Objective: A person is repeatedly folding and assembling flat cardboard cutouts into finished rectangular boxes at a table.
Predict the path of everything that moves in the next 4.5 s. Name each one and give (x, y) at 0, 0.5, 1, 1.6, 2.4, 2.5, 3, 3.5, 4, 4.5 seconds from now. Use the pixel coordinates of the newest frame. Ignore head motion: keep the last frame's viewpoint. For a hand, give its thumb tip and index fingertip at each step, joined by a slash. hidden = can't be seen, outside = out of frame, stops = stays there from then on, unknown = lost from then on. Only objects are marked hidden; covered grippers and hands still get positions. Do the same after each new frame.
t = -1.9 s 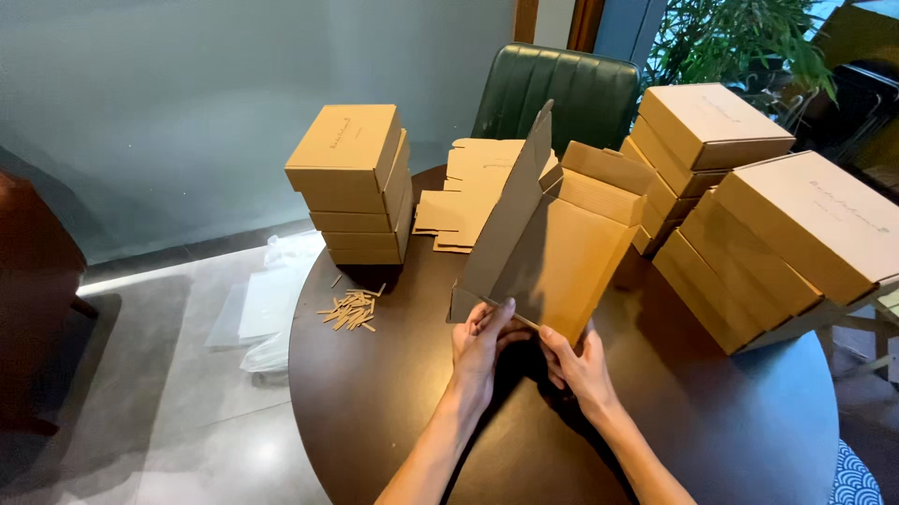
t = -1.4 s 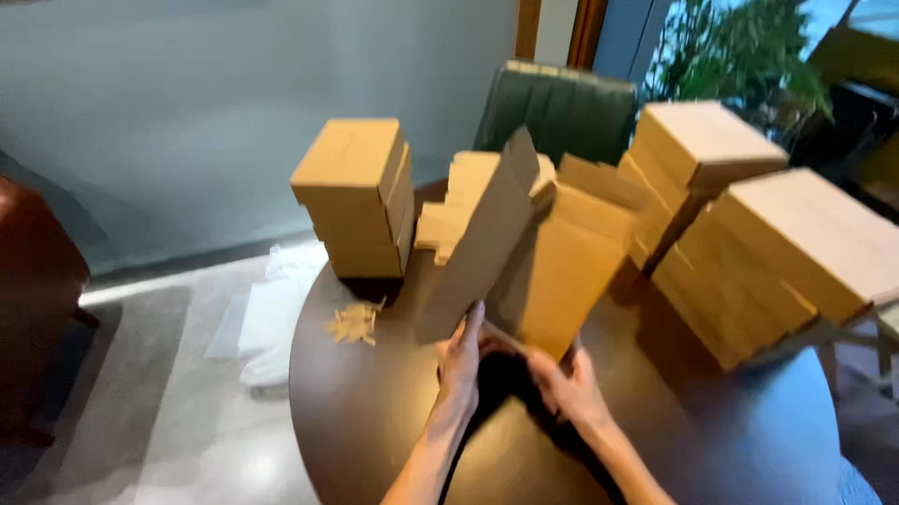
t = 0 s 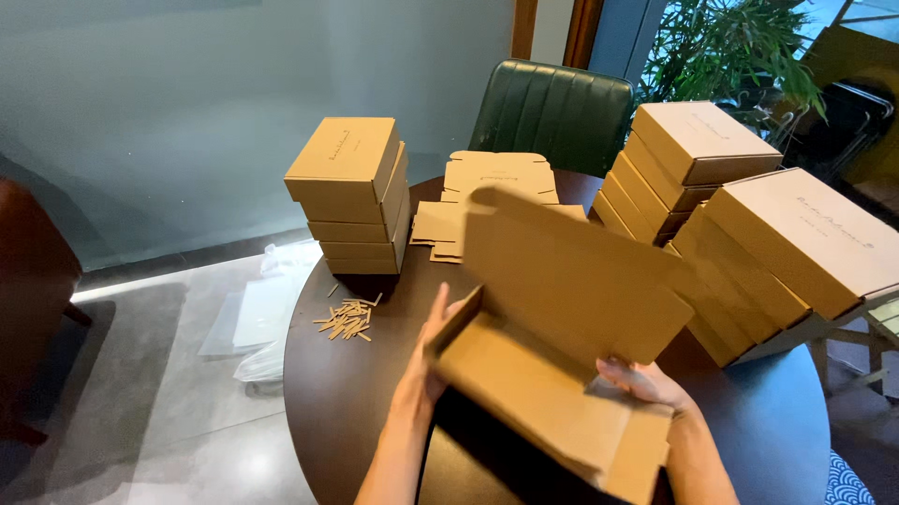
brown cardboard mailer box: (555, 344) (584, 280) (584, 279) (576, 280) (586, 277) (588, 278) (568, 270) (546, 265) (598, 264) (546, 273)
left hand: (447, 287)/(478, 303) (535, 347)/(503, 278) (525, 335)/(514, 298) (512, 330)/(507, 302) (503, 332)/(527, 310) (502, 338)/(529, 309) (536, 349)/(532, 319) (540, 338)/(523, 349) (563, 360)/(509, 300) (558, 395)/(552, 378)
right hand: (597, 362)/(596, 350) (589, 321)/(598, 315) (590, 328)/(613, 311) (589, 351)/(579, 326) (594, 317)/(584, 307) (594, 316)/(594, 300) (580, 314)/(594, 301) (594, 312)/(575, 301) (595, 312)/(585, 304) (566, 332)/(558, 329)

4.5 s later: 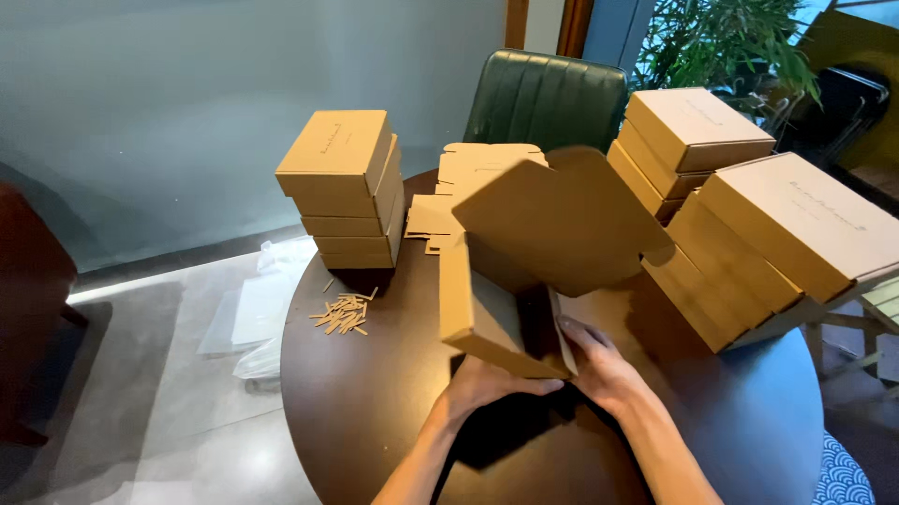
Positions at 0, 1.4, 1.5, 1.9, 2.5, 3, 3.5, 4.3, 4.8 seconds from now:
brown cardboard mailer box: (541, 267) (598, 290) (597, 289) (620, 304) (616, 299) (609, 293) (581, 267) (565, 260) (535, 249)
left hand: (555, 388)/(548, 371) (573, 372)/(562, 340) (571, 371)/(559, 352) (564, 373)/(557, 361) (561, 370)/(553, 358) (565, 365)/(553, 348) (553, 348)/(541, 337) (550, 345)/(533, 340) (537, 339)/(531, 328)
right hand: (562, 325)/(554, 322) (575, 327)/(592, 314) (571, 327)/(581, 313) (565, 325)/(569, 332) (562, 325)/(570, 322) (565, 326)/(565, 335) (577, 305)/(582, 333) (580, 304)/(577, 320) (572, 310)/(573, 331)

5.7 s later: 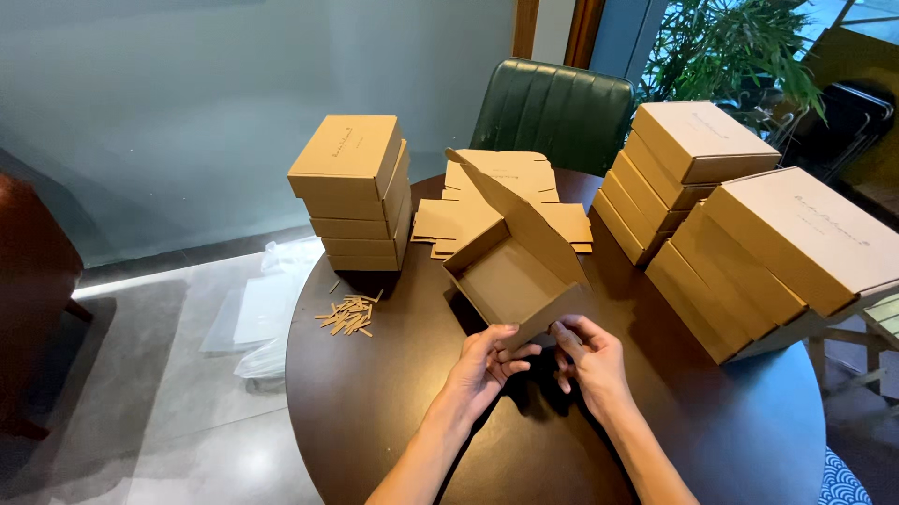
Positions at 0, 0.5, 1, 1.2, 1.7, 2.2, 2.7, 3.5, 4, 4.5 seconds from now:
brown cardboard mailer box: (517, 262) (506, 247) (527, 240) (516, 241) (547, 260) (541, 258) (541, 261) (586, 243) (559, 278) (569, 285)
left hand: (516, 329)/(521, 329) (514, 325)/(507, 329) (501, 325)/(504, 330) (520, 325)/(509, 322) (542, 337)/(530, 319) (544, 350)/(531, 337) (543, 349)/(530, 338) (505, 308)/(490, 287) (495, 299)/(471, 261) (524, 346)/(483, 261)
right hand: (551, 328)/(552, 334) (562, 327)/(563, 326) (408, 327)/(398, 315) (509, 340)/(500, 331) (566, 304)/(567, 322) (567, 306)/(567, 307) (561, 312)/(563, 310) (613, 295)/(613, 293) (616, 289)/(610, 304) (625, 295)/(619, 307)

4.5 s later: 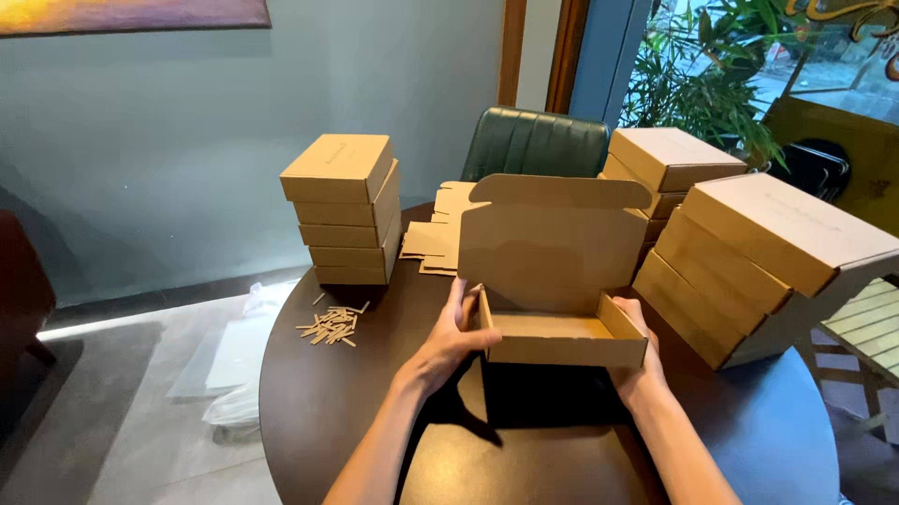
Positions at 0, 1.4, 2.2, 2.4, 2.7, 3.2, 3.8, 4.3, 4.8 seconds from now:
brown cardboard mailer box: (556, 288) (559, 282) (558, 317) (559, 327) (558, 333) (494, 313) (499, 312) (537, 308) (535, 307)
left hand: (512, 338)/(469, 261) (525, 339)/(488, 286) (534, 336)/(500, 297) (538, 332)/(503, 306) (533, 332)/(493, 317) (468, 304)/(434, 305) (471, 305)/(441, 303) (475, 295)/(475, 282) (466, 295)/(466, 276)
right hand: (613, 303)/(609, 317) (636, 305)/(618, 308) (639, 312)/(623, 324) (641, 311)/(634, 327) (634, 317)/(620, 324) (581, 297)/(556, 295) (572, 305)/(567, 295) (610, 300)/(611, 289) (611, 300)/(609, 290)

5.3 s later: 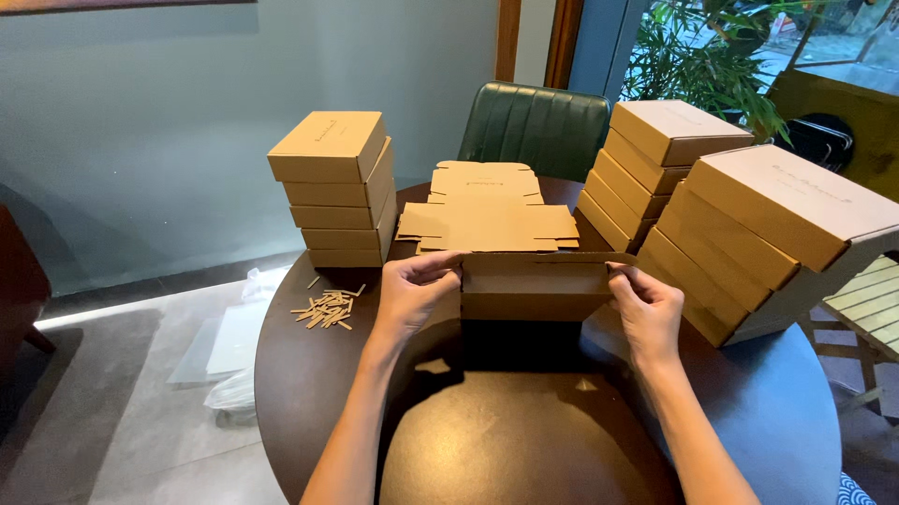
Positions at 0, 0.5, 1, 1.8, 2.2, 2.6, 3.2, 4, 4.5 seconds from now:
left hand: (463, 276)/(459, 249) (467, 279)/(464, 249) (484, 269)/(470, 245) (483, 261)/(451, 227) (481, 264)/(451, 230) (480, 264)/(452, 233) (483, 265)/(452, 230) (489, 270)/(458, 235) (494, 274)/(468, 244)
right hand: (609, 279)/(608, 266) (609, 278)/(606, 267) (618, 278)/(623, 256) (604, 258)/(608, 250) (604, 258)/(609, 247) (604, 260)/(611, 237) (597, 270)/(608, 238) (573, 280)/(597, 243) (578, 279)/(599, 250)

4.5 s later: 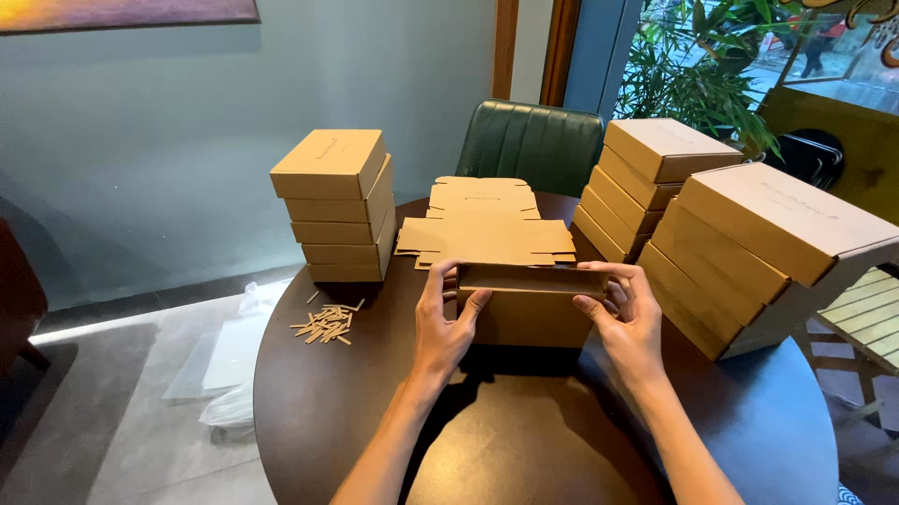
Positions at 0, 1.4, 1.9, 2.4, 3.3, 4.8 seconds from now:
brown cardboard mailer box: (530, 304) (527, 304) (528, 304) (531, 303) (531, 329) (640, 357)
left hand: (489, 290)/(463, 260) (491, 289)/(470, 282) (465, 275)/(462, 268) (468, 281)/(454, 274) (473, 297)/(472, 322) (484, 271)/(477, 250)
right hand: (572, 295)/(592, 266) (576, 291)/(591, 281) (600, 276)/(596, 266) (601, 283)/(582, 276) (591, 303)/(578, 312) (627, 293)/(594, 300)

